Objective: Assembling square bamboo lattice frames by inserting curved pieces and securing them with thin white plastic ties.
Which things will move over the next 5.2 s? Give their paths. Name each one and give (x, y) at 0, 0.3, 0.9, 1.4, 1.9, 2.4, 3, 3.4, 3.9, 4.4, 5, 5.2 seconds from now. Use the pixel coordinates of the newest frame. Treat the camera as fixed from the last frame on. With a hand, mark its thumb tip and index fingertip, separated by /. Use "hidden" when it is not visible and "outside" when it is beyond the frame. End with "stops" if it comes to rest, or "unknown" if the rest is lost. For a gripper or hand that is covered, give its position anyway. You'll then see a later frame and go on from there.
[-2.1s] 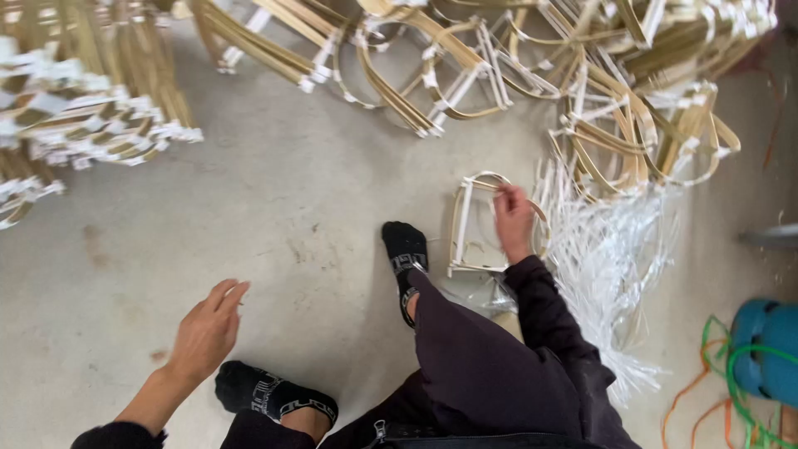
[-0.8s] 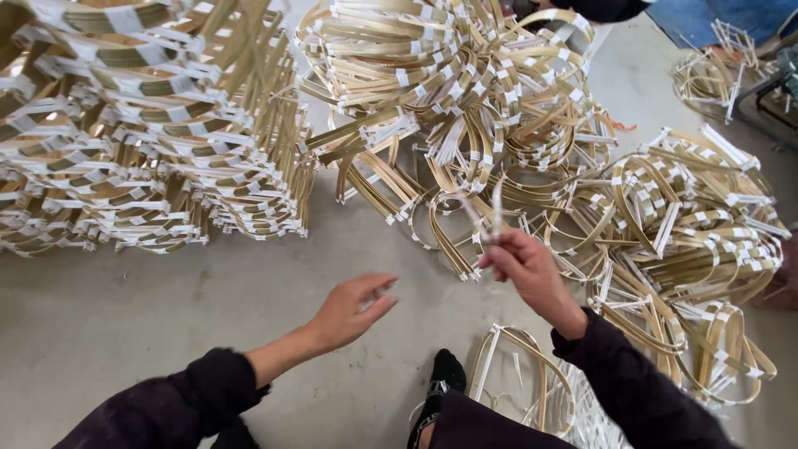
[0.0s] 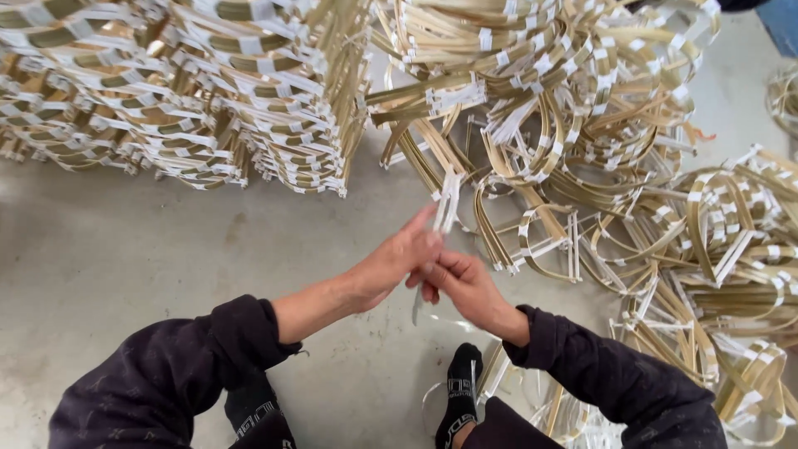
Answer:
thin white plastic ties: (439, 231) (466, 240) (431, 271) (396, 256) (392, 247) (340, 245) stops
arched bamboo frame with white crossbar: (549, 243) (549, 243) (546, 243) (504, 235) (420, 286) (388, 277) stops
arched bamboo frame with white crossbar: (509, 222) (509, 222) (509, 222) (509, 222) (509, 222) (509, 222) (518, 233) (510, 230) (494, 258) (496, 229) (455, 211) (465, 198)
arched bamboo frame with white crossbar: hidden hidden (499, 218) (499, 218) (499, 218) (499, 218) (509, 234) (494, 230) (467, 267) (450, 248) (420, 228) (410, 234)
arched bamboo frame with white crossbar: hidden hidden (497, 220) (497, 220) (497, 220) (497, 220) (498, 234) (481, 222) (452, 256) (442, 223) (408, 199) (395, 203)
left hand: (436, 236)/(446, 213) (391, 289)/(395, 302) (340, 307)/(338, 315) (325, 304)/(322, 309) (325, 304)/(322, 308) (300, 296)/(300, 285) (383, 287)/(380, 270) (502, 272)/(501, 264) (463, 260)/(462, 265) (434, 270)/(433, 276) (406, 262)/(409, 262) (390, 266)/(397, 262)
right hand: (427, 270)/(409, 274) (521, 224)/(510, 222) (534, 276)/(540, 267) (558, 209)/(552, 213) (454, 230)/(437, 236) (431, 245)/(436, 234) (520, 242)/(523, 241) (512, 247)/(498, 234) (482, 296)/(475, 283) (531, 239)/(529, 244) (462, 276)/(463, 272) (483, 255)/(486, 248)

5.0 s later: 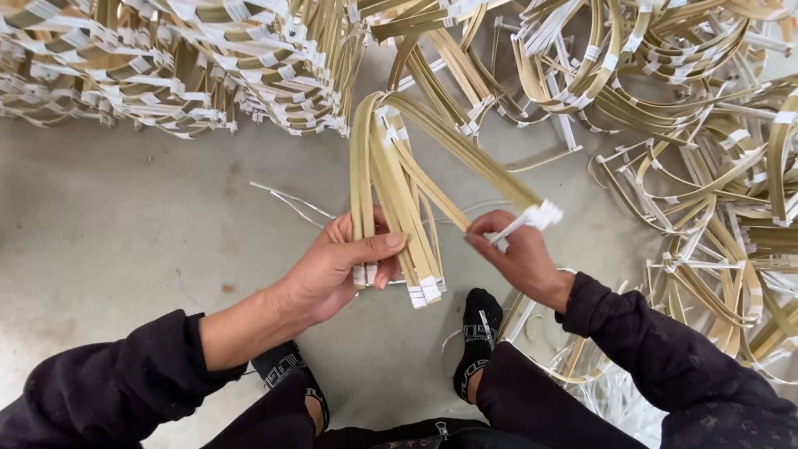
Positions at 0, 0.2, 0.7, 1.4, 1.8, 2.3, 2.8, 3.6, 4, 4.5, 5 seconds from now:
arched bamboo frame with white crossbar: (459, 175) (472, 157) (448, 175) (630, 155) (531, 163) (383, 279) (368, 250) stops
arched bamboo frame with white crossbar: (405, 206) (394, 212) (381, 227) (414, 262) (414, 262) (414, 262) (436, 269) (576, 185) (420, 244) (418, 239) (399, 241)
arched bamboo frame with white crossbar: (367, 187) (349, 192) (329, 202) (328, 235) (342, 213) (320, 211) (308, 206) (299, 226) (277, 220) (269, 219) (280, 217)
left hand: (396, 238)/(402, 237) (377, 243)/(389, 235) (330, 188)/(362, 210) (318, 197)/(327, 215) (351, 227)/(358, 234) (352, 255)/(337, 234) (342, 238)/(326, 229) (342, 244)/(334, 226) (323, 245)/(316, 230) (313, 251)/(309, 235) (318, 269)/(316, 252)
right hand: (473, 240)/(475, 235) (499, 216)/(504, 208) (492, 247)/(491, 231) (609, 195)/(600, 191) (565, 225)/(574, 204) (428, 225)/(414, 209) (476, 268)/(487, 274) (638, 191)/(648, 201) (460, 216)/(471, 220) (456, 235)/(466, 231) (439, 250)/(451, 233)

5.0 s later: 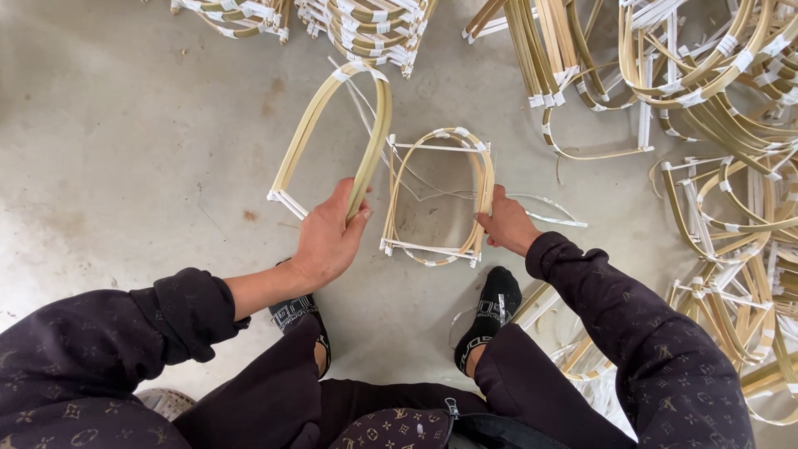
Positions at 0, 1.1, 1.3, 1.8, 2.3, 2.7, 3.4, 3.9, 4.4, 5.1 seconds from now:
arched bamboo frame with white crossbar: (334, 143) (442, 212) (436, 212) (436, 210) (436, 203) (436, 203) hidden hidden hidden hidden
arched bamboo frame with white crossbar: (596, 118) (596, 118) (596, 118) (620, 157) (450, 219) (448, 212) (448, 212) (448, 212) (448, 212) hidden
arched bamboo frame with white crossbar: (542, 52) (542, 52) (542, 52) (542, 52) (542, 52) (545, 32) (625, 92) (551, 114) (497, 199) (452, 201)
arched bamboo frame with white crossbar: (532, 57) (532, 57) (532, 57) (532, 57) (532, 57) (530, 37) (593, 87) (441, 70) (294, 144) (330, 152)
left hand: (363, 210)/(363, 191) (382, 185)/(407, 181) (384, 173)/(401, 130) (388, 184)/(383, 149) (393, 165)/(396, 184) (393, 182)/(383, 160) (574, 149)/(573, 129) (387, 109)/(385, 53) (215, 113)/(226, 88) (263, 133)/(274, 111)
right hand: (478, 215)/(493, 200) (507, 221)/(499, 217) (537, 183)/(543, 171) (592, 203)/(601, 191) (498, 162)/(498, 173) (528, 57)/(550, 28) (559, 200)/(571, 180) (574, 195)/(572, 180) (560, 191)/(552, 184) (493, 213)/(510, 219)

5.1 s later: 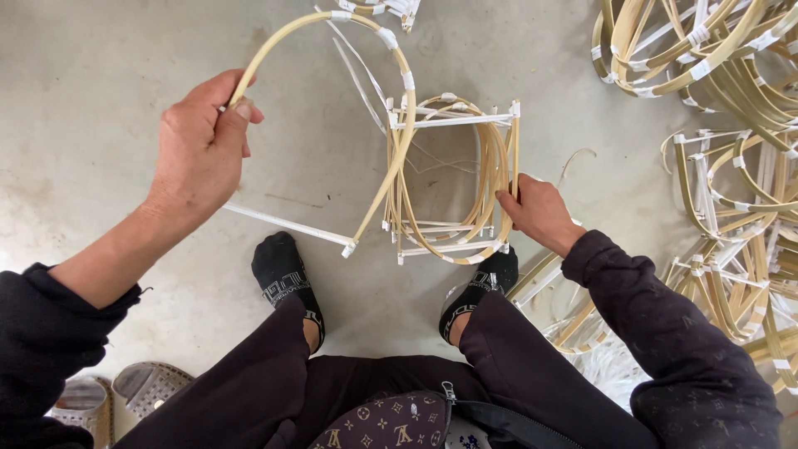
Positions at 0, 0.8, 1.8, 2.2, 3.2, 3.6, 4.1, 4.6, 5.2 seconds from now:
arched bamboo frame with white crossbar: (322, 131) (323, 135) (338, 130) (382, 177) (463, 187) (461, 181) (444, 184) stops
arched bamboo frame with white crossbar: hidden hidden hidden hidden hidden hidden (680, 25) (771, 76) (442, 187)
left hand: (243, 107)/(255, 80) (242, 112)/(258, 87) (261, 124)/(273, 104) (311, 162)/(322, 141) (403, 187)/(405, 170) (400, 184)/(408, 187) (382, 179)/(372, 152) (379, 171)/(374, 149) (374, 153)/(387, 155)
right hand: (498, 194)/(516, 201) (494, 181)/(504, 203) (498, 197)/(504, 215) (491, 202)/(510, 207) (534, 187)/(527, 167) (535, 189)/(535, 165) (660, 94)/(684, 89) outside (502, 174)/(520, 151)

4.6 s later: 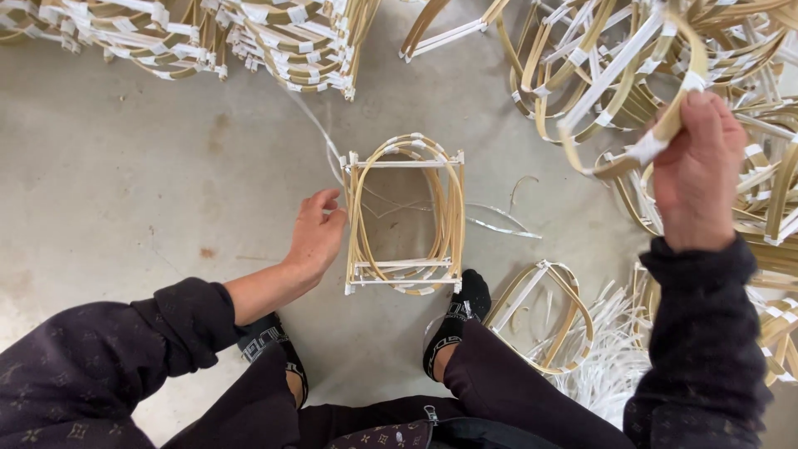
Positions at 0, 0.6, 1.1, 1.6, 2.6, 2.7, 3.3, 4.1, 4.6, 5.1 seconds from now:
arched bamboo frame with white crossbar: (633, 94) (397, 217) (404, 225) (404, 225) hidden hidden hidden hidden hidden hidden
arched bamboo frame with white crossbar: hidden (588, 45) (601, 87) (538, 131) (410, 221) (410, 221) (410, 221) hidden hidden hidden
arched bamboo frame with white crossbar: hidden hidden hidden hidden (556, 41) (556, 41) (596, 84) (419, 231) (421, 225) (426, 227)
left hand: (341, 211)/(336, 192) (333, 195)/(347, 195) (355, 219)/(353, 187) (350, 193)/(343, 161) (351, 215)/(346, 195) (357, 227)/(345, 195) (361, 230)/(347, 183) (366, 196)/(345, 169) (345, 177)/(366, 174) (352, 190)/(365, 199)
right hand: (699, 99)/(687, 114) (448, 199)/(460, 177) (620, 115)/(616, 120) (571, 263)/(574, 238) (423, 98)/(431, 61) (538, 49)/(550, 37) (589, 96)/(575, 100) (483, 204)/(510, 157) (506, 183)/(471, 180) (467, 215)/(449, 224)

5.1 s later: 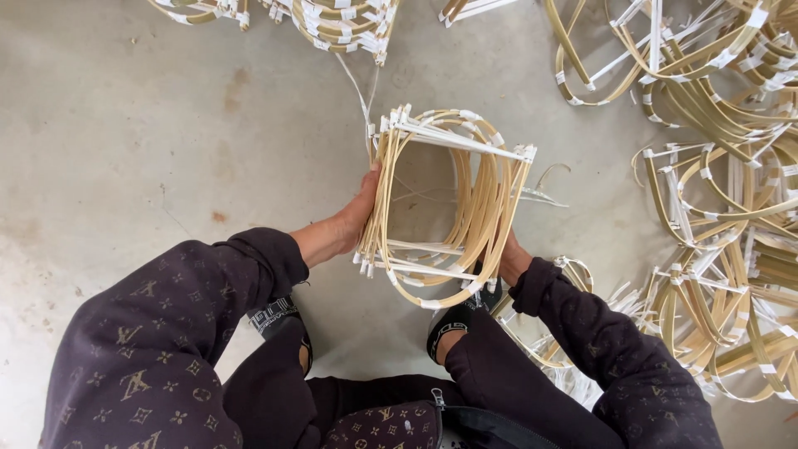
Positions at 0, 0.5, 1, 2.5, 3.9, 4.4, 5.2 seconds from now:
thin white plastic ties: (421, 196) (421, 196) (372, 131) (340, 198) (430, 181) (396, 192) (408, 206)
left hand: (377, 164)/(385, 175) (370, 162)/(384, 178) (367, 162)/(372, 150) (349, 192)/(355, 194) (389, 177)/(403, 172) (383, 179)/(397, 167) (401, 194)/(414, 185)
right hand: (489, 201)/(469, 209) (503, 203)/(481, 204) (580, 159)/(564, 146) (418, 202)/(412, 196) (451, 163)/(455, 155) (437, 234)/(432, 221) (435, 213)/(420, 208)

